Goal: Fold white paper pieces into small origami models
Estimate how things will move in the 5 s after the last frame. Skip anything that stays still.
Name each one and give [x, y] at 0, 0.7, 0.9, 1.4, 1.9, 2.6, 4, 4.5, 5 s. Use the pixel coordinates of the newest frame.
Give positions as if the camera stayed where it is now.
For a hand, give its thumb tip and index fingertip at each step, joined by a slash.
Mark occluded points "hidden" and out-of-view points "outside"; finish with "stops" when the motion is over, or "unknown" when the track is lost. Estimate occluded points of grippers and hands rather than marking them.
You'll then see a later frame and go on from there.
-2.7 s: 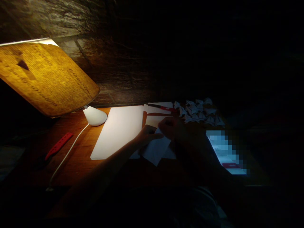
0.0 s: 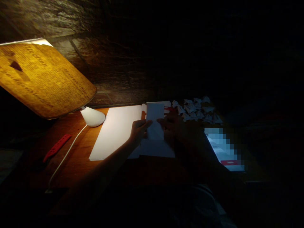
small folded white paper: [155, 121] [160, 117] [160, 117] [164, 115] [157, 122] [153, 126] [154, 127] [156, 144] [155, 148]
left hand: [154, 121]/[150, 128] [156, 122]/[152, 131] [157, 123]/[152, 132] [157, 122]/[152, 133] [152, 121]/[149, 129] [149, 118]/[146, 127] [151, 119]/[148, 125] [158, 130]/[150, 135] [160, 130]/[153, 135]
right hand: [157, 119]/[164, 128] [162, 115]/[168, 124] [163, 115]/[168, 124] [165, 112]/[171, 121] [160, 118]/[166, 126] [155, 122]/[163, 129] [156, 119]/[163, 127] [159, 121]/[160, 123] [155, 125]/[162, 129]

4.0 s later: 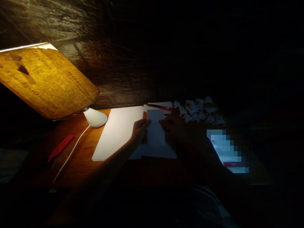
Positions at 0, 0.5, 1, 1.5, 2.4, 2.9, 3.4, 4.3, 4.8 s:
small folded white paper: [156, 128] [158, 145] [157, 149] [163, 136] [159, 138] [158, 141] [157, 132] [154, 127] [154, 127]
left hand: [152, 120]/[149, 126] [160, 131]/[151, 136] [162, 131]/[155, 136] [157, 130]/[148, 134] [157, 126]/[153, 129] [158, 130]/[154, 131] [151, 124]/[145, 127] [144, 117]/[140, 120] [144, 117]/[139, 121]
right hand: [158, 120]/[165, 128] [161, 122]/[162, 124] [156, 126]/[164, 130] [168, 116]/[173, 119] [162, 126]/[162, 129] [160, 129]/[160, 131] [166, 123]/[168, 126] [162, 119]/[171, 125] [165, 117]/[172, 124]

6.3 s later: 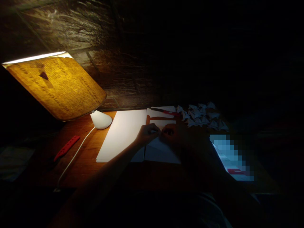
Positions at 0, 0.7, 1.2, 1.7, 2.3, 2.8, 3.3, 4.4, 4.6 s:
small folded white paper: [159, 143] [158, 144] [157, 138] [157, 131] [157, 129] [158, 128] [159, 125] [157, 128] [157, 129]
left hand: [160, 133]/[159, 133] [160, 133]/[159, 134] [156, 129]/[153, 131] [150, 123]/[147, 125] [147, 120]/[143, 124] [148, 119]/[144, 125] [146, 119]/[147, 120] [149, 122]/[148, 121] [152, 125]/[150, 121]
right hand: [163, 135]/[161, 135] [163, 134]/[163, 135] [165, 130]/[165, 132] [171, 123]/[171, 125] [173, 120]/[173, 124] [175, 120]/[175, 123] [175, 119]/[175, 121] [168, 124]/[169, 121] [167, 126]/[169, 119]

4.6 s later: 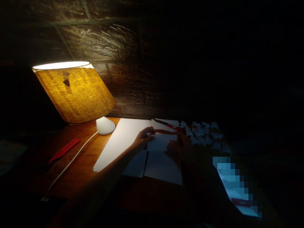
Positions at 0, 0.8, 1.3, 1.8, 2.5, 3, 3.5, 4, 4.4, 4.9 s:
small folded white paper: [160, 142] [160, 148] [158, 152] [159, 149] [161, 142] [161, 141] [163, 139] [159, 138] [162, 134] [160, 135]
left hand: [156, 138]/[154, 134] [160, 142]/[157, 143] [160, 144]/[158, 145] [160, 140]/[155, 142] [153, 131]/[147, 134] [153, 132]/[146, 134] [156, 135]/[153, 135] unknown
right hand: [171, 141]/[173, 133] [168, 141]/[168, 140] [167, 144]/[166, 145] [170, 141]/[170, 143] [176, 137]/[177, 140] [176, 136]/[178, 141] [178, 134]/[178, 139] [171, 140]/[169, 138] [170, 141]/[168, 141] [169, 142]/[170, 135]

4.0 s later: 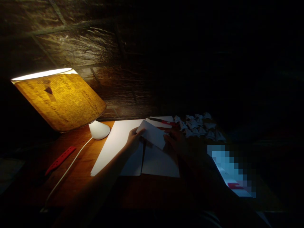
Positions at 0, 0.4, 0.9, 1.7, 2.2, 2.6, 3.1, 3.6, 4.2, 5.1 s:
right hand: [164, 136]/[163, 134] [164, 137]/[163, 137] [163, 137]/[163, 131] [162, 136]/[162, 132] [167, 133]/[168, 136] [166, 137]/[169, 140] [165, 135]/[165, 135] [165, 136]/[165, 134] [165, 136]/[163, 133] [165, 136]/[167, 137]

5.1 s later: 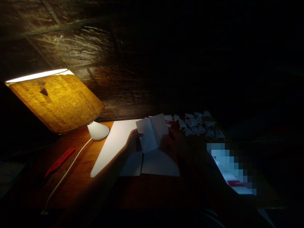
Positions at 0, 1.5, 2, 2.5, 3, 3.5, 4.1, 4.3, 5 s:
small folded white paper: [152, 132] [156, 140] [154, 150] [153, 158] [154, 159] [155, 159] [158, 146] [156, 142] [156, 141]
left hand: [143, 136]/[143, 133] [152, 138]/[150, 139] [154, 142]/[152, 139] [156, 148]/[152, 149] [156, 149]/[153, 151] [157, 149]/[150, 151] [153, 141]/[145, 143] [149, 134]/[142, 137] [152, 136]/[149, 133]
right hand: [164, 135]/[166, 136] [166, 129]/[162, 134] [162, 138]/[161, 136] [161, 142]/[160, 143] [160, 145]/[159, 146] [159, 144]/[160, 145] [166, 131]/[170, 135] [167, 130]/[170, 135] [165, 132]/[171, 137]

